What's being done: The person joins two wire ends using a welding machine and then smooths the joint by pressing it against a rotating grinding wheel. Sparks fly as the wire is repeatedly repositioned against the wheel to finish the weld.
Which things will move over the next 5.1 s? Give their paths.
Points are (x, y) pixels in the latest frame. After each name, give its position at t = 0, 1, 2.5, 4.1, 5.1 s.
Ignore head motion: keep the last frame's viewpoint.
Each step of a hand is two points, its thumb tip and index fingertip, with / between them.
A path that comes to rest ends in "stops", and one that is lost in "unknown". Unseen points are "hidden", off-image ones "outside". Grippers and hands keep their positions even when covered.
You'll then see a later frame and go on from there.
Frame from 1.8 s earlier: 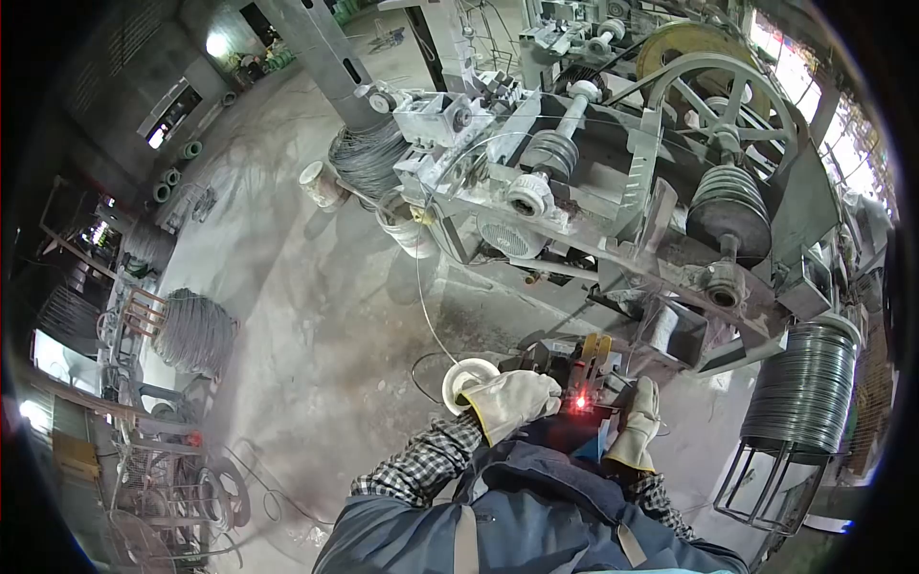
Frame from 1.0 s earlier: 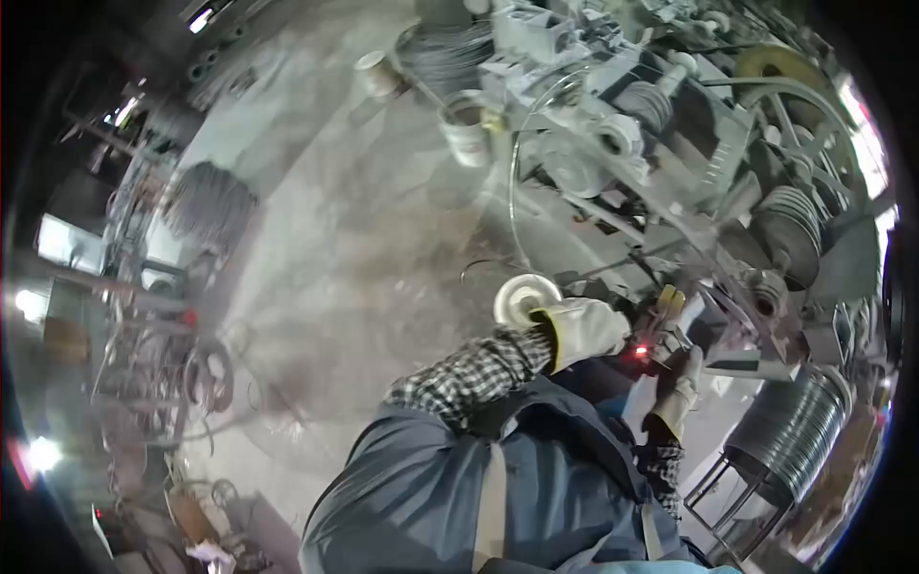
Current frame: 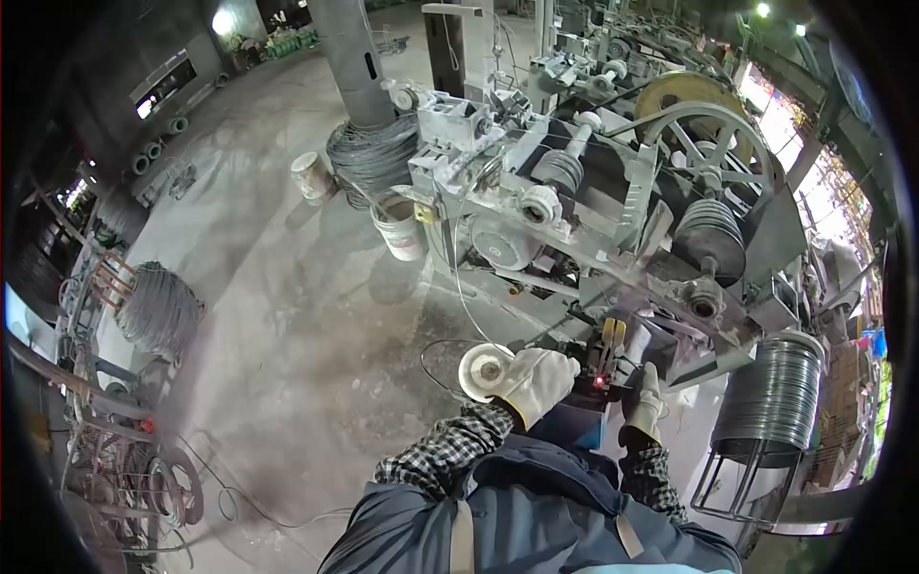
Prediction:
thin steel wire: (467, 309) (463, 310) (501, 309) (473, 308) (468, 310)
right hand: (652, 364)/(639, 362) (646, 364)/(627, 358) (636, 373)/(629, 372) (577, 328)/(581, 318) (568, 323)/(574, 315)

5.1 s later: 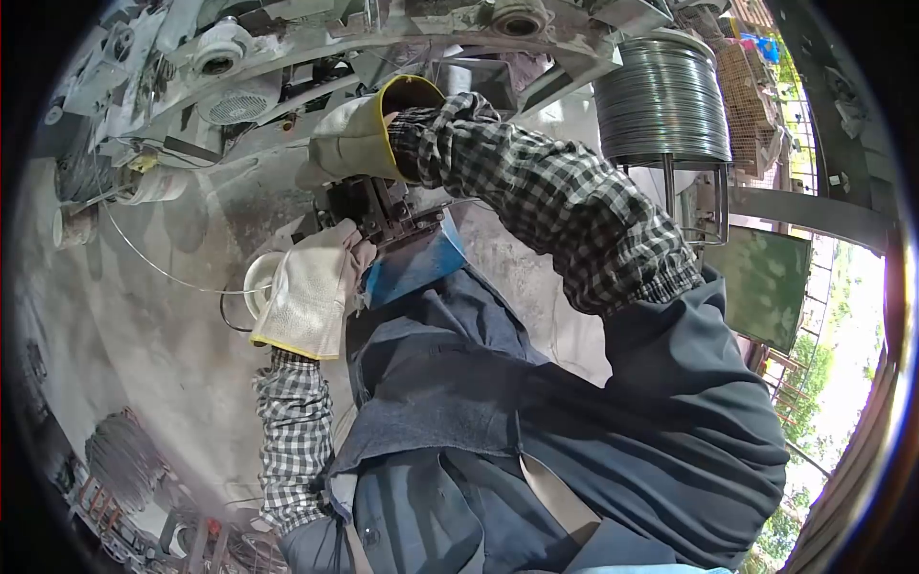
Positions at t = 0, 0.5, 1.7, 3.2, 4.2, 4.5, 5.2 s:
thin steel wire: (194, 286) (211, 318) (309, 332) (402, 346) (451, 348) (464, 352) (443, 304)
left hand: (359, 254)/(356, 250) (366, 295)/(355, 305) (265, 351)/(263, 325) (338, 361)/(345, 337) (396, 368)/(395, 345) (394, 375)/(393, 355) (371, 304)/(369, 288)
right hand: (313, 172)/(320, 150) (283, 155)/(295, 122) (311, 396)/(326, 377) (375, 411)/(371, 391) (412, 332)/(412, 326) (516, 395)/(530, 349) (517, 343)/(513, 329)

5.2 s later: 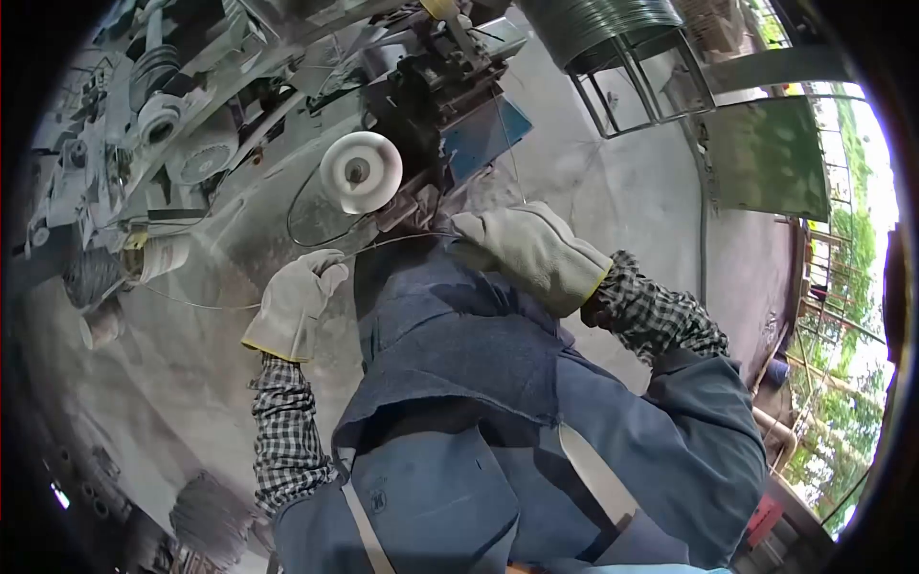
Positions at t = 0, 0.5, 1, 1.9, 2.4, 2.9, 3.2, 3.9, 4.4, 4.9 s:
thin steel wire: (399, 240) (390, 241) (443, 253) (556, 179) (425, 218) (380, 237) (390, 216) (379, 206) stops
left hand: (339, 268)/(336, 255) (341, 264)/(342, 250) (365, 284)/(362, 266) (467, 229)/(455, 218) (373, 246)/(369, 241) (334, 280)/(326, 270) (339, 255)/(331, 247) (325, 243)/(316, 233) (327, 240)/(318, 230) (319, 236)/(321, 231)
right hand: (482, 250)/(474, 238) (451, 252)/(453, 238) (548, 233)/(549, 233) (651, 132)/(636, 116) (499, 192)/(498, 191) (424, 226)/(426, 214) (436, 204)/(446, 194) (429, 190)/(450, 189) (423, 193)/(453, 193) (438, 189)/(452, 183)

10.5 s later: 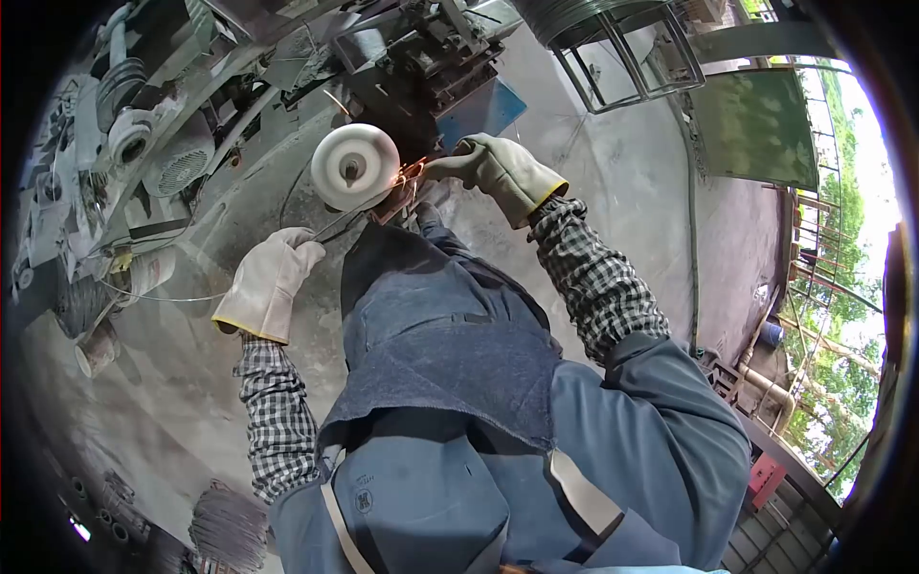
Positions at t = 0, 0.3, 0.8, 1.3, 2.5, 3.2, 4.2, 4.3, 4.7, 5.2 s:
left hand: (315, 249)/(304, 239) (314, 248)/(306, 238) (319, 251)/(314, 246) (320, 253)/(313, 250) (318, 254)/(313, 248) (320, 250)/(317, 252) (318, 255)/(309, 245) (318, 257)/(310, 247) (323, 260)/(316, 252) (322, 255)/(313, 246)
right hand: (428, 174)/(462, 172) (437, 171)/(459, 170) (447, 170)/(463, 169) (455, 172)/(458, 160) (459, 171)/(460, 157) (437, 173)/(458, 168) (432, 170)/(457, 165) (438, 168)/(456, 162) (435, 177)/(459, 168) (432, 175)/(463, 172)

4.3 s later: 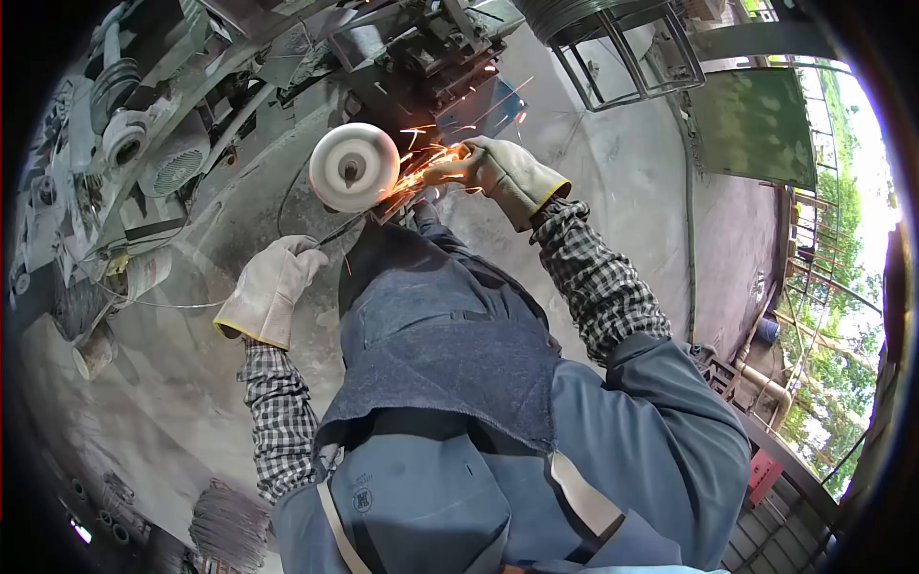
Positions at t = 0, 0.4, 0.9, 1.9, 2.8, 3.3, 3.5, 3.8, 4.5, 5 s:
right hand: (440, 170)/(458, 163) (438, 179)/(461, 169) (435, 177)/(465, 173) (435, 176)/(470, 178) (456, 180)/(463, 163) (451, 169)/(455, 174) (456, 169)/(463, 170) (463, 173)/(462, 160) (439, 178)/(470, 177) (440, 176)/(462, 172)

